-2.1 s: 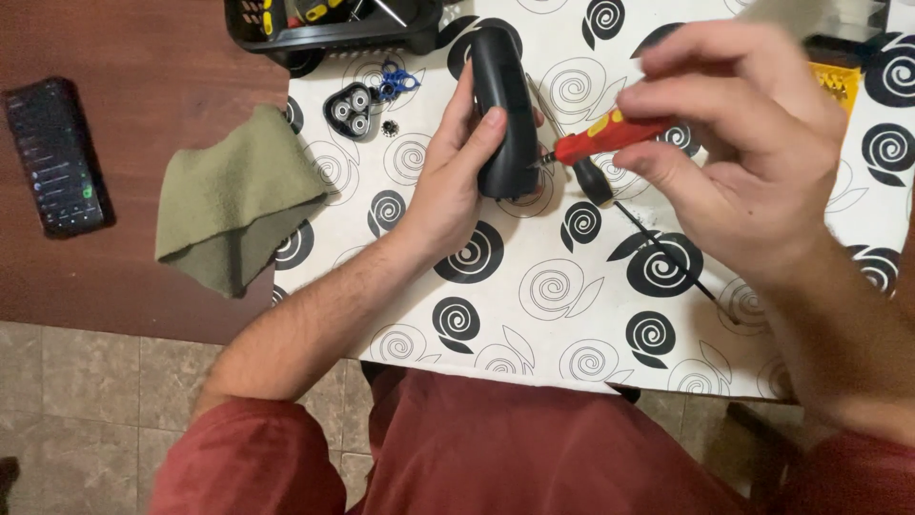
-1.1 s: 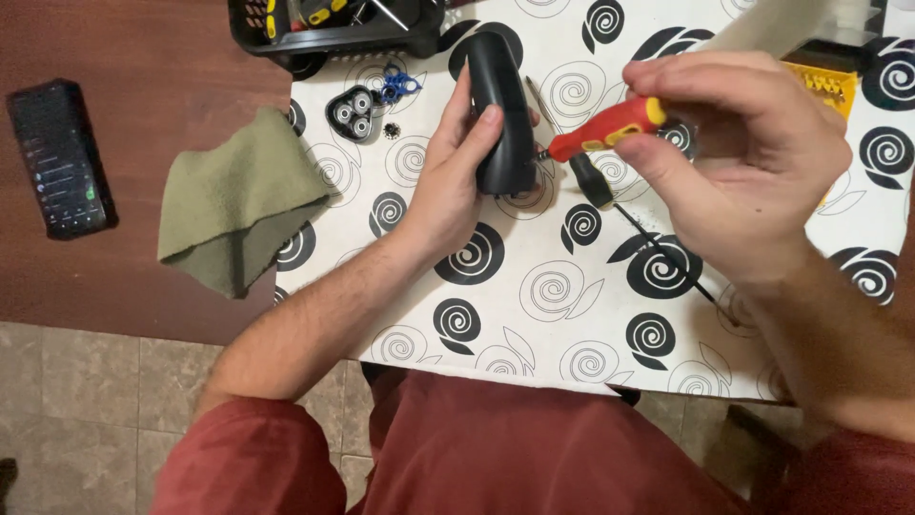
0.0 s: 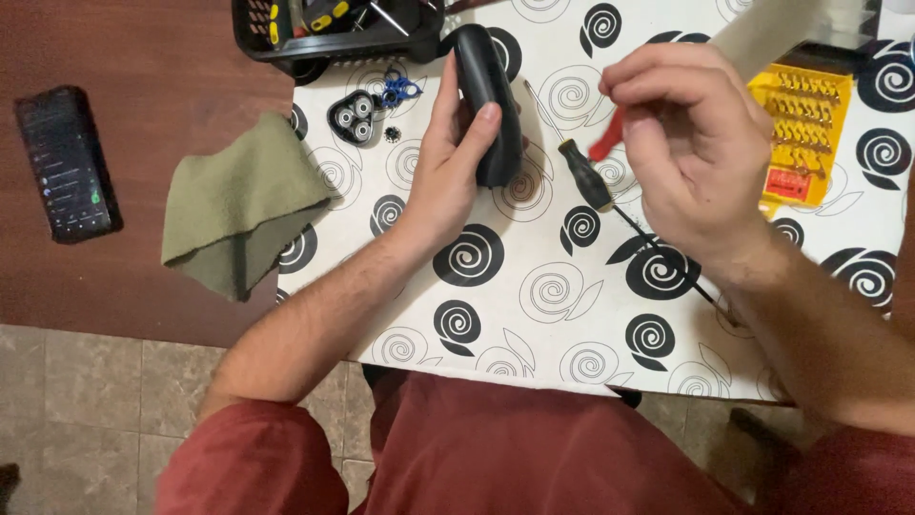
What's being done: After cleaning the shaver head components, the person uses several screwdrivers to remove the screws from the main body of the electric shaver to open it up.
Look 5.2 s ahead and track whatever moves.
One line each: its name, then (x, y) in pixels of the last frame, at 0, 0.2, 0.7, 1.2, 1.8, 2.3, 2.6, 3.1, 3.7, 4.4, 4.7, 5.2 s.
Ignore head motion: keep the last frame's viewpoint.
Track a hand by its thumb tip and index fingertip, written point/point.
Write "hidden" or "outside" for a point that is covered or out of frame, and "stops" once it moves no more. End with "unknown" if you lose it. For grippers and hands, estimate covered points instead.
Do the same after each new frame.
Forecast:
black electric shaver body: (486, 106) (492, 113) (489, 115) (492, 116) (508, 119) (508, 118) (507, 118) (504, 118) (493, 108) (489, 106) (488, 105) (481, 100)
red and yellow screwdriver: (610, 134) (600, 148) (578, 176) (606, 129) (614, 133) (618, 130) (616, 133) (608, 124) (604, 116) (600, 115) (596, 113) (604, 152)
left hand: (492, 109)/(453, 48) (497, 120)/(462, 52) (497, 123)/(458, 58) (494, 117)/(465, 61) (503, 120)/(498, 57) (502, 120)/(493, 57) (502, 121)/(485, 56) (503, 121)/(484, 53) (495, 111)/(464, 46) (493, 108)/(458, 46) (491, 106)/(459, 43) (492, 111)/(447, 40)
right hand: (639, 97)/(621, 94) (559, 147)/(550, 129) (533, 163)/(533, 159) (598, 137)/(566, 113) (602, 135)/(637, 102) (609, 130)/(640, 96) (603, 129)/(634, 100) (615, 128)/(652, 65) (609, 124)/(651, 68) (607, 115)/(672, 55) (595, 118)/(623, 86) (560, 145)/(552, 121)

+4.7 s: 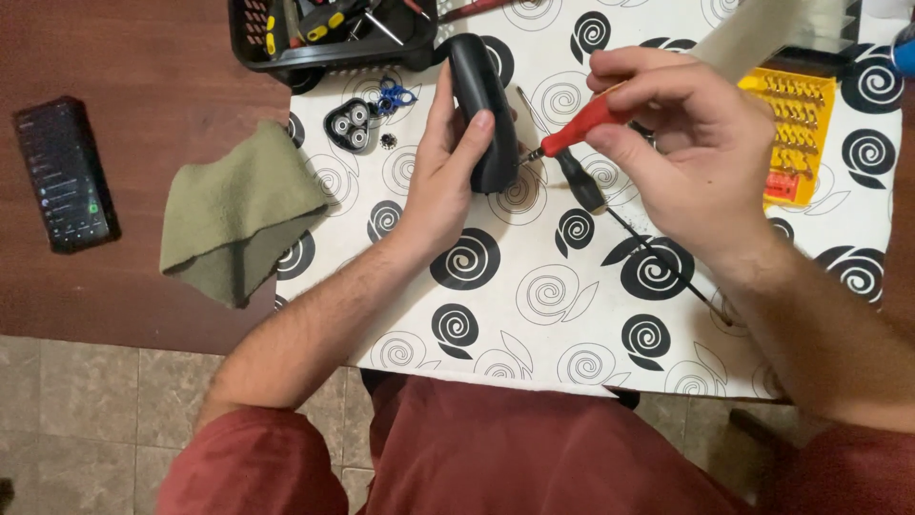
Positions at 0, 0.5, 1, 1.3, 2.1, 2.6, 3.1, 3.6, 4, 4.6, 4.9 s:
black electric shaver body: (482, 114) (475, 110) (484, 118) (484, 110) (524, 142) (528, 143) (524, 142) (523, 133) (526, 130) (515, 125) (516, 127)
black shaver housing cover: hidden hidden hidden hidden hidden hidden (540, 137) (538, 127) (540, 126) (563, 119) (565, 119)
red and yellow screwdriver: (586, 122) (596, 159) (573, 174) (579, 171) (595, 161) (602, 155) (610, 149) (607, 154) (613, 151) (641, 143) (643, 145)
left hand: (485, 115)/(453, 54) (486, 120)/(441, 52) (495, 131)/(447, 59) (479, 110)/(472, 55) (534, 169)/(519, 104) (532, 166)/(522, 105) (526, 158)/(524, 107) (540, 174)/(532, 113) (541, 172)/(539, 118) (532, 165)/(527, 114) (526, 161)/(530, 111)
right hand: (586, 126)/(612, 95) (552, 152)/(544, 129) (534, 170)/(533, 172) (539, 177)/(539, 171) (530, 190)/(541, 121) (536, 184)/(549, 126) (539, 181)/(553, 129) (539, 189)/(551, 130) (541, 191)/(553, 125) (567, 180)/(571, 120) (575, 174)/(572, 111)

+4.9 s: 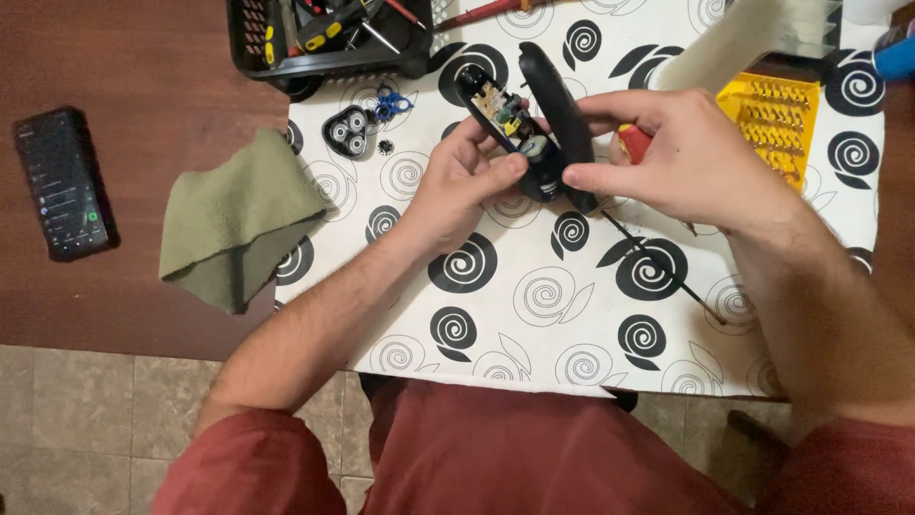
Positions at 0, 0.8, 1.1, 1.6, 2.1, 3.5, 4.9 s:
black electric shaver body: (512, 129) (470, 132) (462, 131) (409, 104) (385, 97) (445, 122) (464, 132)
black shaver housing cover: (560, 120) (575, 133) (570, 141) (583, 139) (629, 108) (607, 129) (510, 231)
red and yellow screwdriver: (636, 145) (650, 217) (638, 225) (643, 226) (663, 212) (650, 222) (578, 235)
left hand: (523, 162)/(526, 113) (462, 146)/(474, 107) (450, 150)/(462, 103) (403, 109)/(422, 72) (385, 103)/(388, 49) (450, 158)/(439, 68) (449, 173)/(444, 77)
right hand: (570, 174)/(567, 113) (597, 158)/(565, 146) (588, 171)/(553, 143) (600, 175)/(565, 154) (628, 149)/(613, 125) (594, 182)/(587, 136) (534, 245)/(519, 206)

